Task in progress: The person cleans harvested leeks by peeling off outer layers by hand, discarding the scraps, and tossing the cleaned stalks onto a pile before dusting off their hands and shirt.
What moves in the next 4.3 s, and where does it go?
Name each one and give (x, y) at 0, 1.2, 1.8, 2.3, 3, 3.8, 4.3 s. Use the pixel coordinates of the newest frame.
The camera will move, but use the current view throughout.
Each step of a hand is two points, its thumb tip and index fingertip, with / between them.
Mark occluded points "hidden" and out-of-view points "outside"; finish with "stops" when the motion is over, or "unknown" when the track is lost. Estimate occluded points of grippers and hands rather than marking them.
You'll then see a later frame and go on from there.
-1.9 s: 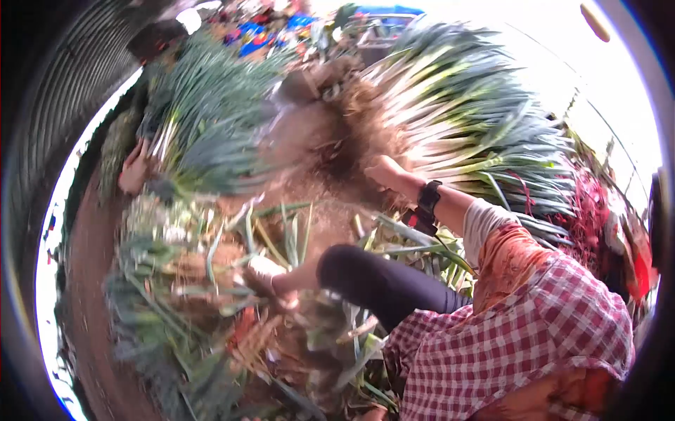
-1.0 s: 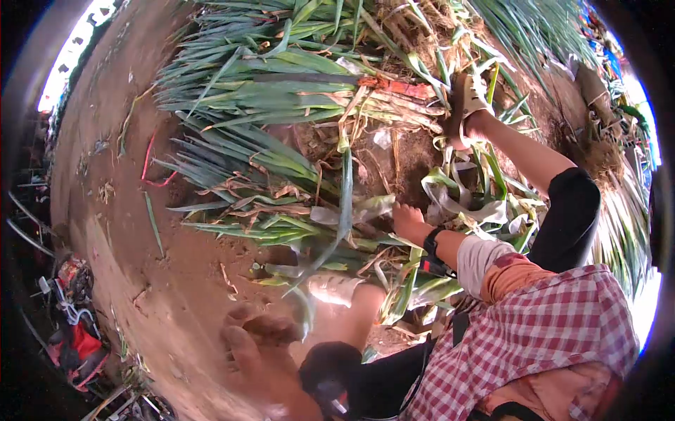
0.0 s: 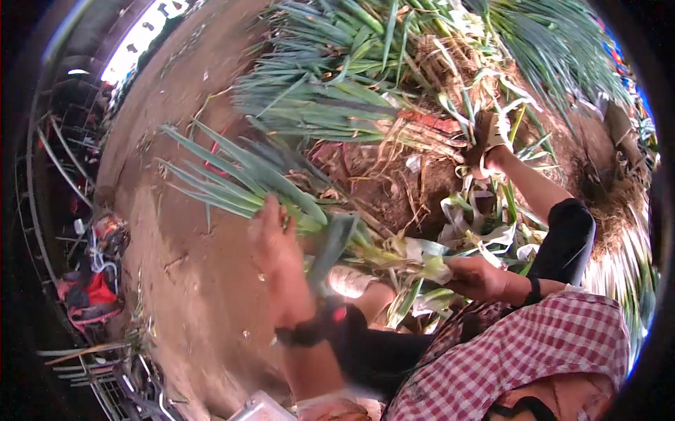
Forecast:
large leek with long green leaves: (343, 234) (258, 214) (273, 198) (291, 185) (295, 186) (277, 178) (319, 171)
left hand: (272, 205)/(266, 200) (214, 196)/(212, 182) (210, 175)/(237, 149) (241, 158)/(259, 142) (244, 158)/(263, 135) (242, 152)/(246, 152) (299, 143)/(286, 141)
right hand: (451, 285)/(440, 272) (418, 222)/(422, 219) (322, 205)/(318, 209) (328, 193)/(329, 199) (327, 189)/(323, 207) (460, 212)/(465, 207) (345, 192)/(349, 170)

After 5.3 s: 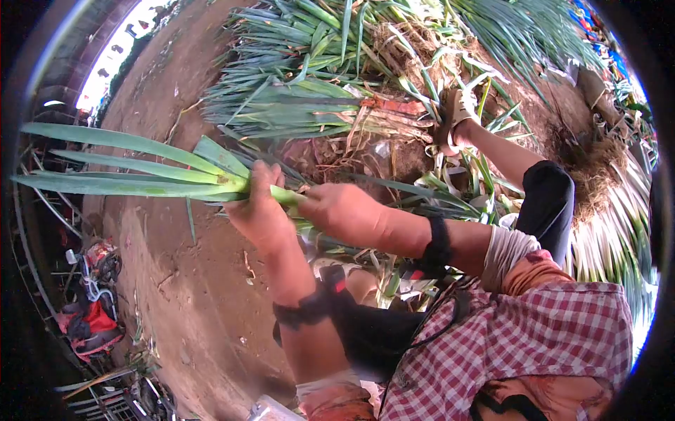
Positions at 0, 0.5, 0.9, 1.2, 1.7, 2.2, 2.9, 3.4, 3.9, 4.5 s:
large leek with long green leaves: (285, 197) (251, 227) (268, 231) (271, 229) (250, 250) (262, 240) (288, 232) (615, 94) hidden hidden
left hand: (259, 164)/(234, 164) (177, 209)/(170, 215) (173, 223)/(172, 230) (186, 243)/(172, 240) (165, 235)/(171, 246) (178, 221)/(184, 228) (210, 193)/(208, 195) (323, 138)/(314, 137) (309, 143)/(304, 142) (204, 197)/(212, 196)
right hand: (315, 226)/(313, 218) (457, 248)/(454, 237) (425, 212)/(423, 172) (423, 209)/(422, 202) (367, 210)/(352, 198) (315, 236)/(321, 238) (401, 230)/(390, 217) (612, 129)/(604, 124) (570, 145)/(567, 148) (355, 210)/(360, 208)

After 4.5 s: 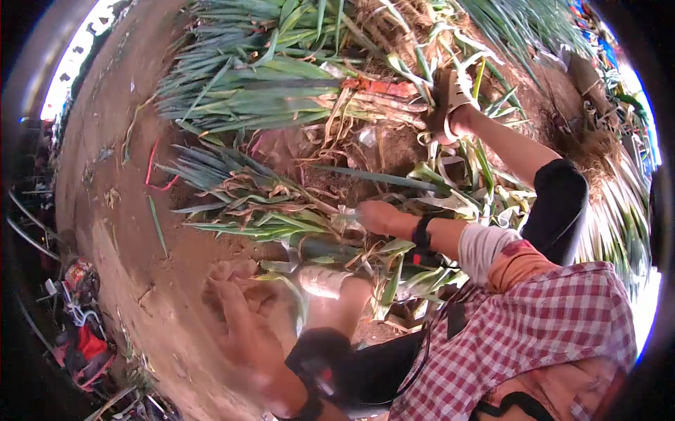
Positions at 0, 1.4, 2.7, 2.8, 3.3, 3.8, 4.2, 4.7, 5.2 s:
leek with withered skin and short yellow-green tip: (295, 192) (313, 161) (280, 153) (292, 86) (327, 32) (283, 189) (294, 186) (335, 120) (413, 52)
left hand: (221, 285)/(225, 271) (280, 219)/(290, 227) (254, 177)/(279, 154) (305, 193)/(330, 182) (336, 246)/(333, 237) (137, 207)/(165, 170) (185, 195)/(187, 201) (264, 212)/(274, 204) (359, 259)/(346, 258)
right hand: (361, 218)/(364, 213) (386, 235)/(389, 221) (393, 299)/(378, 268) (401, 274)/(382, 244) (461, 170)/(419, 175) (425, 293)/(402, 277) (407, 298)/(394, 279) (410, 212)/(403, 207) (494, 138)/(462, 140)

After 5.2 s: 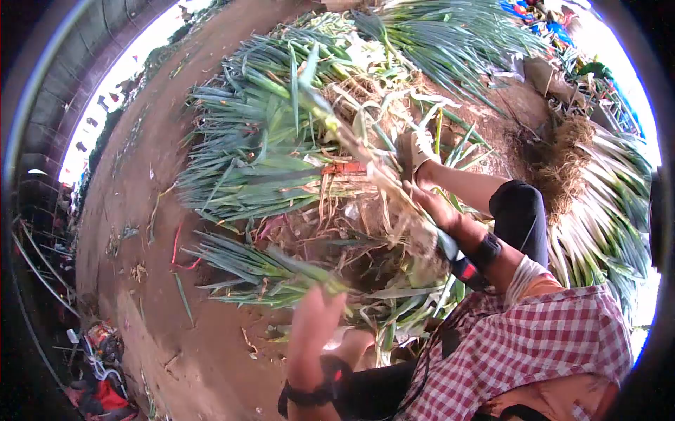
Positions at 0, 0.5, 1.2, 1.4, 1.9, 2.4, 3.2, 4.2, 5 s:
leek with withered skin and short yellow-green tip: (353, 145) (315, 260) (302, 280) (307, 239) (293, 219) (285, 289) (290, 277) (290, 274) (279, 294)
left hand: (338, 292)/(333, 295) (268, 242)/(289, 234) (283, 264)/(297, 253) (370, 286)/(377, 280) (266, 251)/(268, 244) (213, 269)/(225, 247) (240, 259)/(246, 236) (220, 266)/(238, 269) (182, 280)/(206, 280)
right hand: (409, 188)/(395, 198) (406, 299)/(389, 295) (407, 303)/(387, 302) (394, 273)/(376, 283) (373, 279)/(363, 267) (371, 312)/(358, 291) (286, 254)/(285, 257) (331, 199)/(324, 210) (308, 302)/(297, 278)

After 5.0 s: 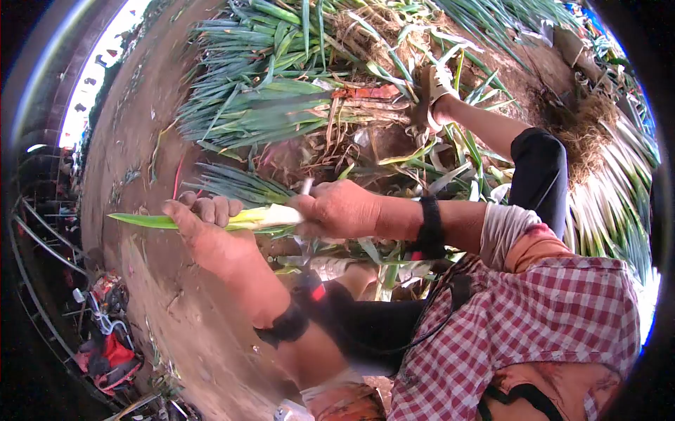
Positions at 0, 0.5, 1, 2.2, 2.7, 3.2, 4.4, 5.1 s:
leek with withered skin and short yellow-green tip: (274, 216) (297, 220) (265, 230) (244, 222) (245, 225) (267, 230) (268, 236) (276, 239)
left hand: (164, 204)/(192, 202) (185, 200)/(205, 203) (141, 274)/(155, 276) (173, 198)/(198, 176) (176, 201)/(199, 177) (195, 195)/(214, 201) (170, 218)/(187, 225) (178, 204)/(183, 212)
right hand: (308, 228)/(297, 199) (349, 238)/(359, 221) (467, 188)/(475, 188) (316, 228)/(308, 214) (316, 240)/(320, 223) (342, 260)/(333, 252) (362, 235)/(354, 216) (380, 246)/(371, 246)

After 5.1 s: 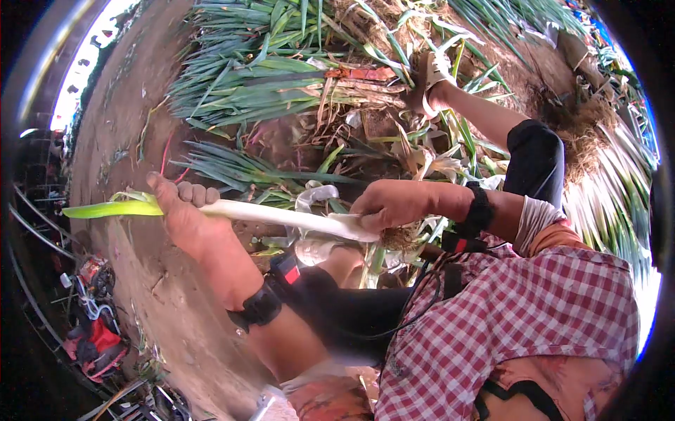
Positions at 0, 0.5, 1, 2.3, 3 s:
leek with withered skin and short yellow-green tip: (258, 214) (268, 217) (249, 196) (268, 156) (268, 180)
left hand: (158, 174)/(163, 183) (139, 185)/(171, 204) (153, 160)/(179, 175) (217, 148)/(226, 152) (192, 162)/(221, 155)
right hand: (369, 226)/(360, 226) (362, 258)/(362, 263) (363, 202)/(353, 179) (379, 192)/(378, 177) (362, 246)/(357, 238)

